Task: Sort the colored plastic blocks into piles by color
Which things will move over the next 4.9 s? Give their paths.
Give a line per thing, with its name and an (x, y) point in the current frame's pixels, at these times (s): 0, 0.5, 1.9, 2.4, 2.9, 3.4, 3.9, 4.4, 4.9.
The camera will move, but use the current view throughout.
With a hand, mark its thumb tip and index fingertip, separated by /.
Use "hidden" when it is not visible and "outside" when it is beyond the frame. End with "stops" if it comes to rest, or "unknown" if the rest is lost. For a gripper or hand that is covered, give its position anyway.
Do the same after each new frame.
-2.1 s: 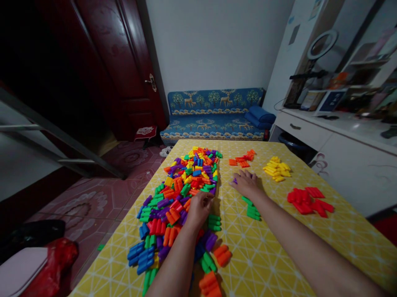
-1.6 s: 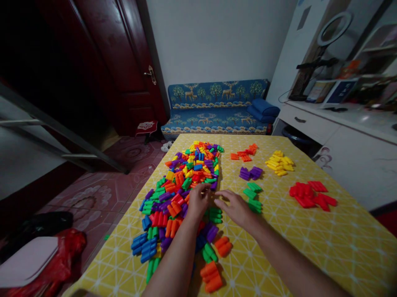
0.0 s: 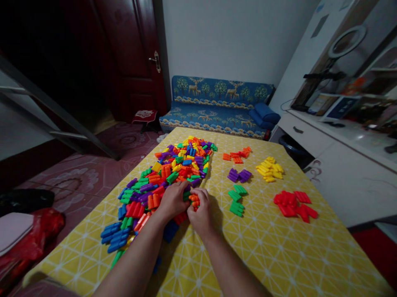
orange block: (195, 200) (194, 205) hidden (205, 225) stops
green block: hidden hidden (188, 228) (255, 199) (250, 204) (250, 204) hidden hidden hidden
green block: hidden hidden (183, 181) (184, 184) (190, 194) (204, 193) (249, 197) hidden hidden
green block: hidden hidden hidden hidden hidden hidden (190, 188) (202, 196) hidden
left hand: (186, 201)/(192, 188) (188, 190)/(189, 173) (191, 182)/(190, 174) (191, 184)/(191, 179) (194, 197)/(198, 188) (204, 195)/(203, 188) (176, 172)/(189, 173) (188, 179)/(205, 181) (196, 209)/(197, 196)
right hand: (195, 207)/(190, 192) (193, 209)/(189, 196) (184, 237)/(185, 217) (252, 195)/(253, 189) (223, 198)/(220, 190) (204, 198)/(204, 189) (247, 195)/(248, 190) (205, 197)/(200, 191) (251, 193)/(253, 187)

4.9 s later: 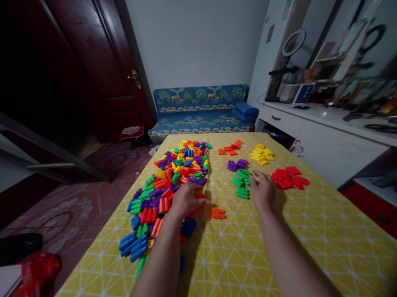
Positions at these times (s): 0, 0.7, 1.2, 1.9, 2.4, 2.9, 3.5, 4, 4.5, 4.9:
orange block: (218, 213) (217, 192) (218, 189) (222, 188) hidden hidden hidden hidden hidden hidden
orange block: (200, 196) (204, 187) (207, 186) (212, 189) hidden hidden hidden hidden hidden hidden
purple block: hidden hidden hidden hidden hidden hidden (200, 186) (209, 189) stops
left hand: (207, 201)/(204, 190) (206, 189)/(205, 187) (209, 185)/(210, 186) (211, 186)/(208, 183) (211, 189)/(210, 186) (202, 179)/(204, 183) (191, 189)/(195, 177) (195, 186)/(198, 181) stops
right hand: (252, 176)/(252, 171) (217, 198)/(217, 193) (215, 189)/(216, 186) (212, 188)/(214, 189) (227, 146)/(229, 144) (211, 164)/(209, 158) (205, 188)/(198, 183) (209, 189)/(207, 188) (238, 185)/(239, 176) (243, 197)/(239, 187)

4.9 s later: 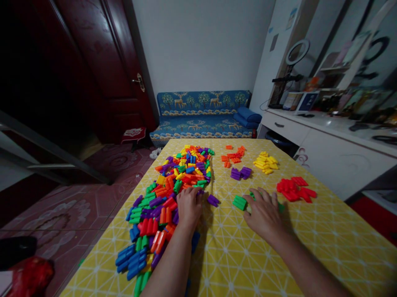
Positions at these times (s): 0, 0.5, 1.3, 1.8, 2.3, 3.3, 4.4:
purple block: hidden hidden (203, 197) (206, 193) (240, 175) hidden hidden
left hand: (200, 195)/(202, 190) (200, 195)/(202, 190) (203, 202)/(203, 191) (206, 191)/(209, 189) (206, 196)/(209, 191) (183, 206)/(184, 199) (204, 199)/(196, 176)
right hand: (247, 209)/(244, 197) (235, 206)/(234, 199) (238, 171)/(236, 166) (207, 199)/(203, 186) (240, 180)/(241, 169) (180, 220)/(186, 194) (212, 190)/(210, 182)

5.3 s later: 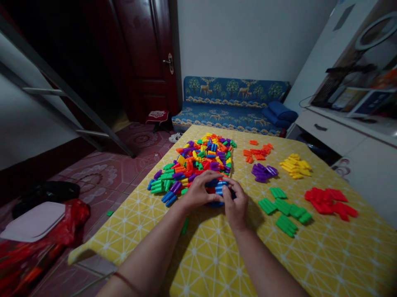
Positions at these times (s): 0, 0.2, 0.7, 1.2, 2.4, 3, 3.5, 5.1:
blue block: (221, 188) (225, 190) (251, 179) (349, 224) (372, 253) stops
blue block: (212, 184) (213, 184) (203, 173) (214, 177) (214, 178) (227, 183) (269, 198) (355, 238)
left hand: (225, 198)/(223, 176) (220, 185)/(220, 176) (212, 176)/(208, 168) (217, 180)/(214, 171) (218, 182)/(216, 173) (222, 189)/(225, 174) (223, 190)/(225, 187) (208, 171)/(213, 166)
right hand: (226, 187)/(224, 179) (227, 186)/(226, 178) (247, 179)/(251, 173) (351, 219)/(349, 216) (308, 190)/(322, 189) (277, 188)/(283, 175) (263, 197)/(263, 188) (237, 200)/(234, 194)

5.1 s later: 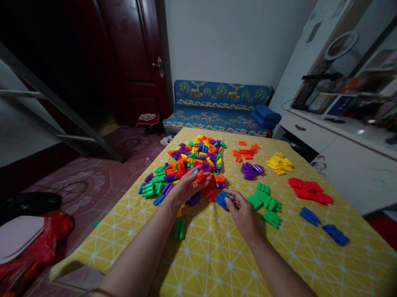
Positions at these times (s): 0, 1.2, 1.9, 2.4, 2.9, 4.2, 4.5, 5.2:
blue block: (223, 200) (304, 208) (307, 211) stops
orange block: (200, 177) (203, 176) (227, 201) (283, 193) (284, 194) hidden hidden hidden
orange block: (212, 195) (212, 195) (212, 195) (212, 195) (213, 198) (216, 187) (217, 188) (216, 191)
left hand: (199, 171)/(204, 166) (204, 182)/(205, 165) (230, 207)/(232, 186) (211, 188)/(214, 183) (217, 195)/(218, 188) (210, 189)/(215, 184) stops
right hand: (227, 198)/(225, 192) (299, 203)/(295, 198) (231, 205)/(224, 196) (290, 192)/(289, 186) (290, 195)/(291, 187) (252, 158)/(252, 151) (255, 159)/(253, 152) (254, 152)/(252, 150)

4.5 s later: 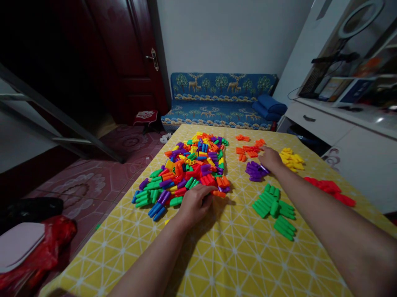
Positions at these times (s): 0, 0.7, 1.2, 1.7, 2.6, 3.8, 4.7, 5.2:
red block: (260, 144) (256, 146) (310, 173) hidden hidden hidden hidden hidden
green block: hidden hidden hidden hidden hidden (213, 191) (222, 199) (228, 193)
left hand: (211, 196)/(217, 191) (211, 195)/(218, 192) (211, 196)/(217, 190) (210, 196)/(216, 190) (216, 200)/(221, 193) (211, 194)/(219, 191) (217, 197)/(217, 199) (213, 190)/(211, 199)
right hand: (260, 156)/(258, 149) (260, 148)/(257, 146) (315, 175)/(313, 171) unknown

